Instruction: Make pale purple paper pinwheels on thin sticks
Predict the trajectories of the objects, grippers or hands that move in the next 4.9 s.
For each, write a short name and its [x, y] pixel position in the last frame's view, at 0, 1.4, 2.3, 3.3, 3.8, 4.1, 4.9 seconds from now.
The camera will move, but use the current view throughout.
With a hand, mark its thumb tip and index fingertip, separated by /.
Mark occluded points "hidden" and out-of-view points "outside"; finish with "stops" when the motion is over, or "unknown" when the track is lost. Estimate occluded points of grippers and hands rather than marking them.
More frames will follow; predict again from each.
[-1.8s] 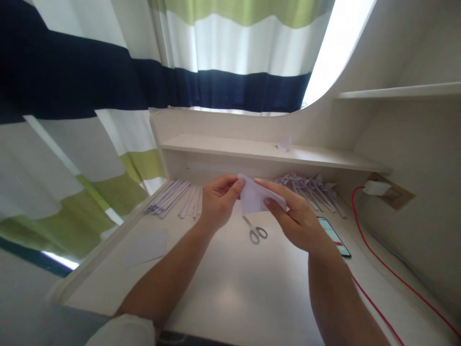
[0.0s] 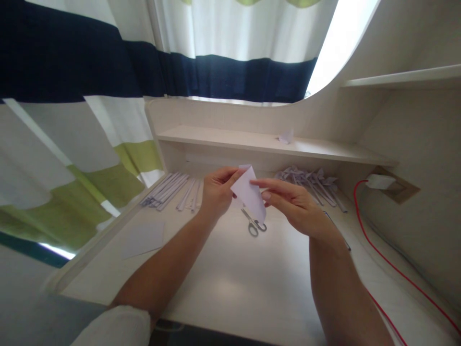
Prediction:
pale purple paper square: [250, 193] [257, 205] [270, 186] [265, 197] [267, 192] [270, 199] [274, 199]
left hand: [248, 170]/[248, 174] [255, 178]/[253, 186] [260, 193]/[256, 199] [258, 189]/[260, 194] [254, 184]/[257, 191] [256, 189]/[258, 198] [257, 194]/[265, 201]
right hand: [263, 193]/[251, 184] [256, 198]/[251, 199] [273, 183]/[269, 180] [259, 207]/[260, 198] [264, 201]/[263, 197] [261, 208]/[266, 200] [259, 201]/[275, 201]

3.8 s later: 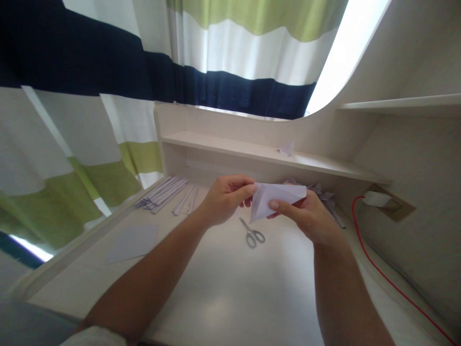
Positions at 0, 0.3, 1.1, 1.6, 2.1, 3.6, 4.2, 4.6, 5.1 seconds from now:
pale purple paper square: [272, 197] [275, 203] [279, 204] [280, 203] [276, 200] [274, 198] [273, 195] [274, 194] [269, 187]
left hand: [259, 187]/[261, 195] [262, 192]/[263, 201] [262, 197]/[270, 205] [263, 199]/[270, 206] [263, 190]/[264, 203] [263, 191]/[265, 198] [260, 188]/[263, 191] [260, 191]/[264, 193] [257, 187]/[257, 194]
right hand: [269, 205]/[266, 202] [266, 211]/[271, 205] [264, 205]/[279, 207] [264, 202]/[277, 205] [286, 193]/[282, 195] [290, 186]/[288, 190] [293, 185]/[289, 187] [295, 183]/[294, 183] [262, 197]/[257, 197]

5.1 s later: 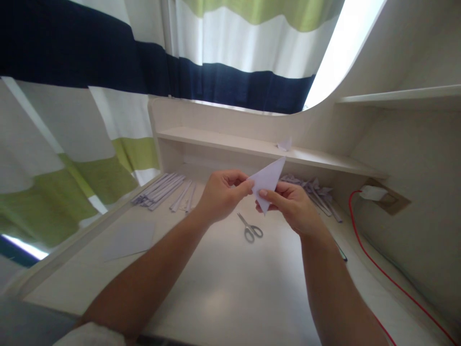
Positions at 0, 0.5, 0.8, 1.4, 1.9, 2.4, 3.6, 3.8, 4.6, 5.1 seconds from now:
pale purple paper square: [267, 182] [265, 180] [261, 175] [252, 169] [266, 185] [265, 185] [265, 186] [262, 182] [257, 179] [260, 185]
left hand: [254, 182]/[254, 189] [254, 180]/[252, 187] [251, 176]/[249, 183] [243, 169]/[241, 178] [257, 185]/[252, 192] [256, 185]/[252, 193] [255, 186]/[250, 193] [252, 182]/[248, 190] [248, 179]/[244, 186] [250, 184]/[246, 190]
right hand: [259, 192]/[254, 192] [259, 193]/[257, 192] [259, 196]/[260, 199] [257, 206]/[262, 211] [260, 195]/[256, 197] [267, 187]/[262, 194] [262, 192]/[257, 200] [259, 195]/[255, 205] [258, 198]/[256, 206] [264, 191]/[262, 198]

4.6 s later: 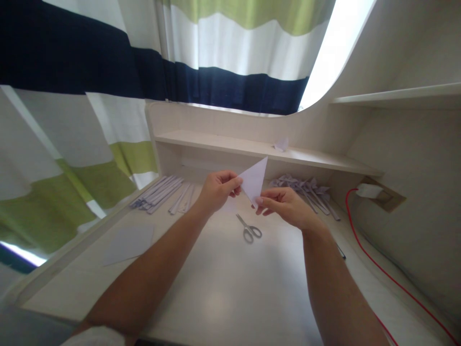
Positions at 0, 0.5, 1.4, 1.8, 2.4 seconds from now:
pale purple paper square: [254, 180] [257, 186] [255, 180] [255, 180] [252, 202]
left hand: [245, 180]/[241, 187] [247, 185]/[243, 191] [245, 179]/[241, 187] [245, 180]/[242, 188] [244, 190]/[249, 169]
right hand: [255, 199]/[254, 206] [260, 191]/[259, 198] [254, 199]/[255, 208] [259, 191]/[258, 197] [262, 203]/[262, 211]

